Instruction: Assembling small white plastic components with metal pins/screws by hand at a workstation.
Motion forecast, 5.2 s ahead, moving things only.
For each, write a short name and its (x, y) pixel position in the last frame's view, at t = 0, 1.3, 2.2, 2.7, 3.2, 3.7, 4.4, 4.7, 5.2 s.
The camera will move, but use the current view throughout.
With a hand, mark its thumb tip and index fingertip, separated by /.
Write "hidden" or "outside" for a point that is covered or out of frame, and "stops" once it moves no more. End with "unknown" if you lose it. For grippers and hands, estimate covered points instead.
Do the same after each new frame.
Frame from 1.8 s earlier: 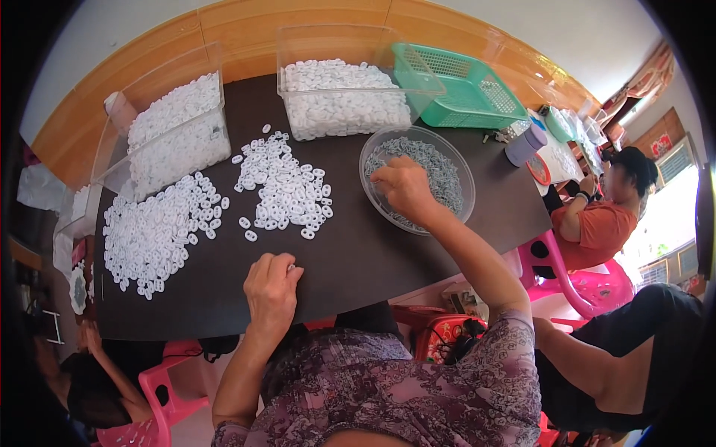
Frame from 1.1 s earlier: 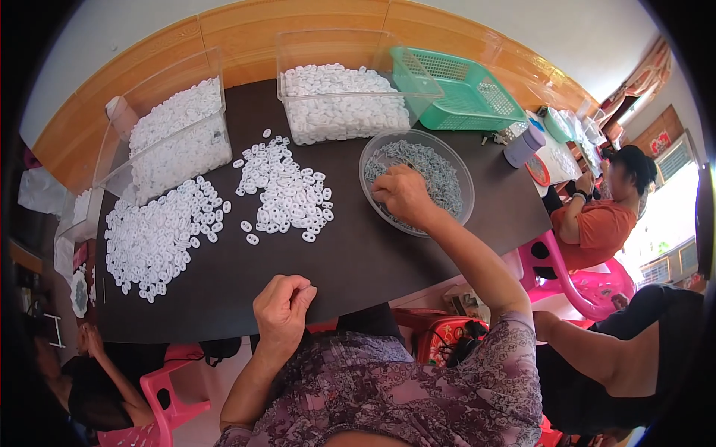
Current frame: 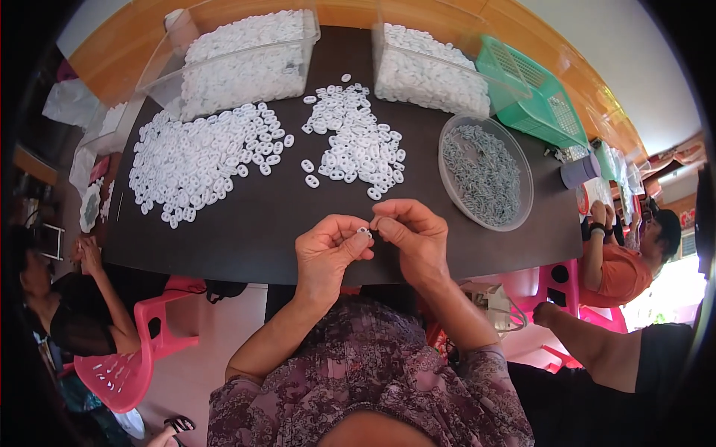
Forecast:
white oval plastic piece: (364, 232) (351, 239) (337, 232) (336, 234) (336, 235) (342, 240) stops
white oval plastic piece: (374, 193) (374, 193) (374, 193) (369, 195) (363, 216) (351, 228) (347, 234) (349, 237) (343, 235)
small gray metal pin: (371, 229) (356, 236) (345, 230) (344, 230) (343, 231) (346, 237) hidden hidden hidden
left hand: (365, 233)/(365, 222) (354, 243)/(353, 232) (339, 236)/(338, 226) (336, 235)/(336, 227) (334, 236)/(336, 223) (344, 243)/(344, 232) (348, 243)/(343, 220) (350, 247)/(346, 221) (335, 240)/(338, 220)
right hand: (380, 226)/(377, 210) (366, 237)/(369, 226) (388, 204)/(386, 195) (375, 203)/(377, 195) (371, 216)/(369, 206) (361, 226)/(353, 215) (358, 233)/(354, 228) (360, 235)/(355, 230) (346, 253)/(346, 230)

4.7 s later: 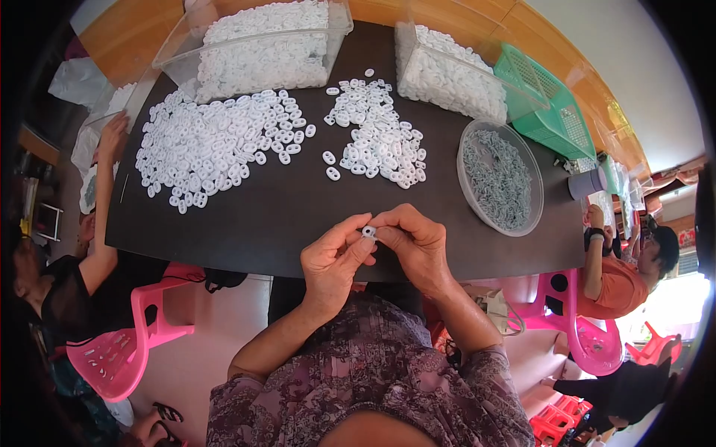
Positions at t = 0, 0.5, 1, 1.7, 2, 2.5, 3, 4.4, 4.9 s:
white oval plastic piece: (368, 238) (364, 239) (368, 241) (363, 245) (359, 247) (358, 246) (355, 251) (347, 246) (347, 243)
white oval plastic piece: (369, 232) (365, 229) (368, 233) (364, 238) (360, 236) (360, 237) (354, 240) (349, 234) (377, 205)
left hand: (370, 242)/(367, 216) (357, 234)/(360, 214) (362, 240)/(361, 219) (357, 241)/(357, 228) (348, 242)/(352, 226) (349, 243)/(352, 226) (350, 245)/(349, 227) (343, 240)/(343, 223) (339, 236)/(342, 221)
right hand: (380, 231)/(376, 226) (366, 248)/(368, 224) (367, 246)/(375, 223) (360, 250)/(368, 227) (353, 254)/(365, 224) (351, 255)/(365, 226) (363, 245)/(364, 231) (362, 239)/(358, 226) (391, 209)/(384, 201)

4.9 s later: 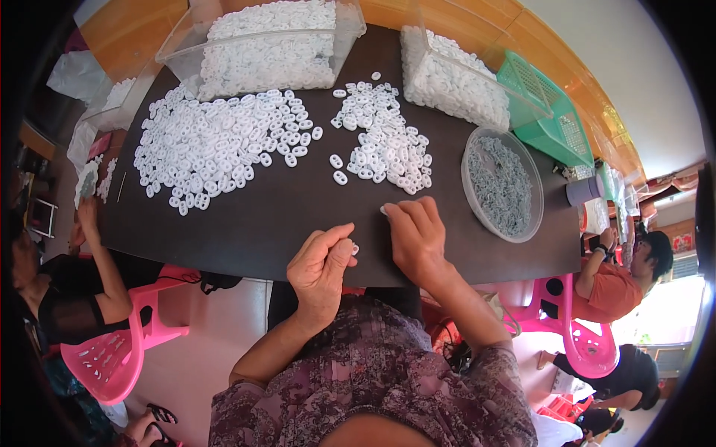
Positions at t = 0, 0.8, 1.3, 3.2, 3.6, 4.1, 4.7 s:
white oval plastic piece: (354, 248) (382, 220) (373, 228) (186, 272) (196, 270) (245, 248) (287, 240)
white oval plastic piece: (384, 210) (385, 218) (375, 226) (187, 270) (196, 268) (248, 247) (291, 239)
wooden toothpick: (121, 187) (121, 187) (121, 187) (99, 189) (110, 215) (222, 273) (282, 268)
left hand: (346, 241)/(348, 226) (374, 228)/(378, 208) (369, 228)/(374, 215) (180, 275)/(187, 274) (187, 269)/(197, 270) (233, 243)/(251, 249) (275, 237)/(294, 239)
right hand: (397, 214)/(390, 206) (396, 216)/(388, 209) (389, 222)/(378, 219) (129, 194)/(130, 189) (136, 205)/(134, 198) (280, 265)/(280, 259) (309, 261)/(309, 256)

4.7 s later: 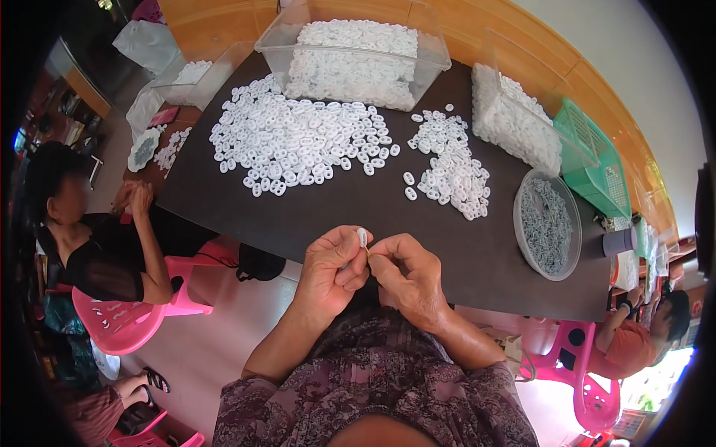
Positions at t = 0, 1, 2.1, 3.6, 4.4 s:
white oval plastic piece: (360, 237) (365, 242) (370, 248) (357, 235) (326, 239)
white oval plastic piece: (364, 237) (367, 241) (374, 248) (359, 234) (327, 237)
wooden toothpick: (368, 253) (372, 256) hidden (376, 256) (349, 228)
left hand: (351, 232)/(365, 238) (355, 236)/(370, 241) (363, 247)/(371, 250) (353, 236)/(358, 238) (325, 244)/(324, 240)
right hand: (375, 260)/(375, 256) (380, 258)/(380, 255) (383, 261)/(382, 246) (380, 269)/(383, 251) (361, 236)/(358, 225)

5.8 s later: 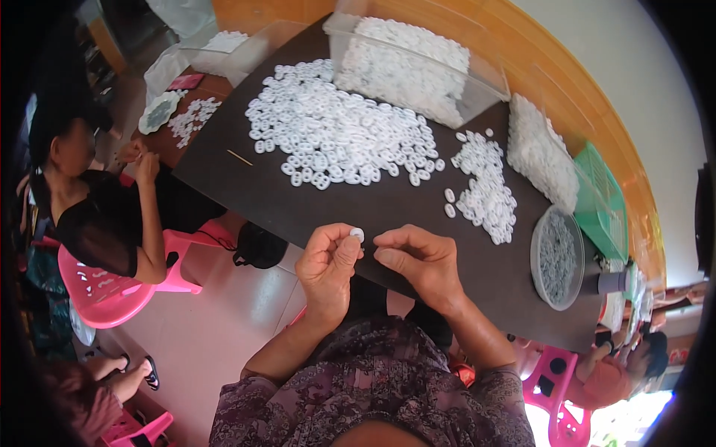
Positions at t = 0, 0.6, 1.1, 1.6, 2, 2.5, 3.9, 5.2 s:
white oval plastic piece: (357, 235) (447, 251) (436, 255) (426, 259) hidden hidden (443, 270) (437, 270)
white oval plastic piece: (359, 234) (450, 253) (459, 251) stops
small gray metal pin: hidden (441, 269) (467, 269) (463, 270) (463, 271) (451, 273) (446, 273) (441, 274)
left hand: (355, 240)/(355, 234) (443, 252)/(440, 247) (450, 236)/(441, 239) (433, 257)/(447, 240) (445, 260)/(454, 251) (452, 272)/(451, 267) (445, 269)/(444, 267) (437, 270)/(438, 271)
right hand: (382, 255)/(379, 241) (447, 274)/(450, 272) (471, 275)/(473, 274) (467, 276)/(469, 276) (468, 279)/(469, 276) (454, 280)/(455, 277) (452, 278)/(450, 278) (445, 279)/(445, 272)

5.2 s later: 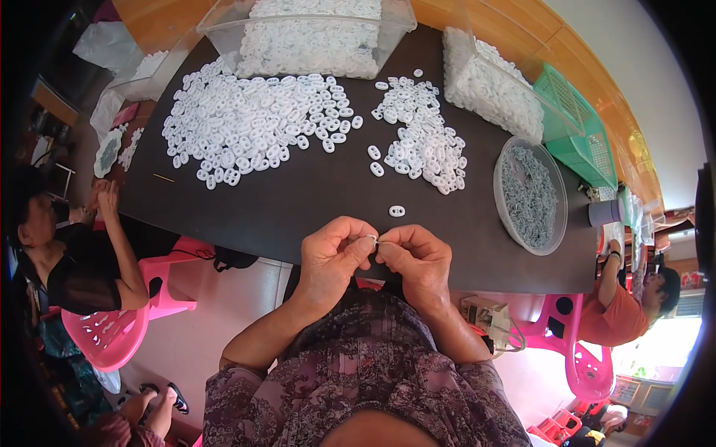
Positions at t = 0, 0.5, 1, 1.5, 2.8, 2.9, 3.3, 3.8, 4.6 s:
white oval plastic piece: (397, 210) (397, 210) (397, 210) (397, 210) (391, 225) (390, 225) (385, 225) (381, 227) (387, 230)
left hand: (370, 238)/(373, 239) (368, 240)/(370, 238) (367, 236)/(368, 233) (369, 237)/(371, 234) (378, 237)/(380, 227) (377, 237)/(379, 228) (374, 238)/(376, 229) (375, 237)/(377, 217) (377, 235)/(382, 217)
right hand: (383, 247)/(383, 239) (381, 248)/(379, 243) (380, 243)/(377, 240) (380, 241)/(379, 240) (401, 222)/(397, 215) (400, 223)/(396, 216) (393, 227)/(391, 217) (393, 232)/(388, 220) (387, 248)/(394, 222)

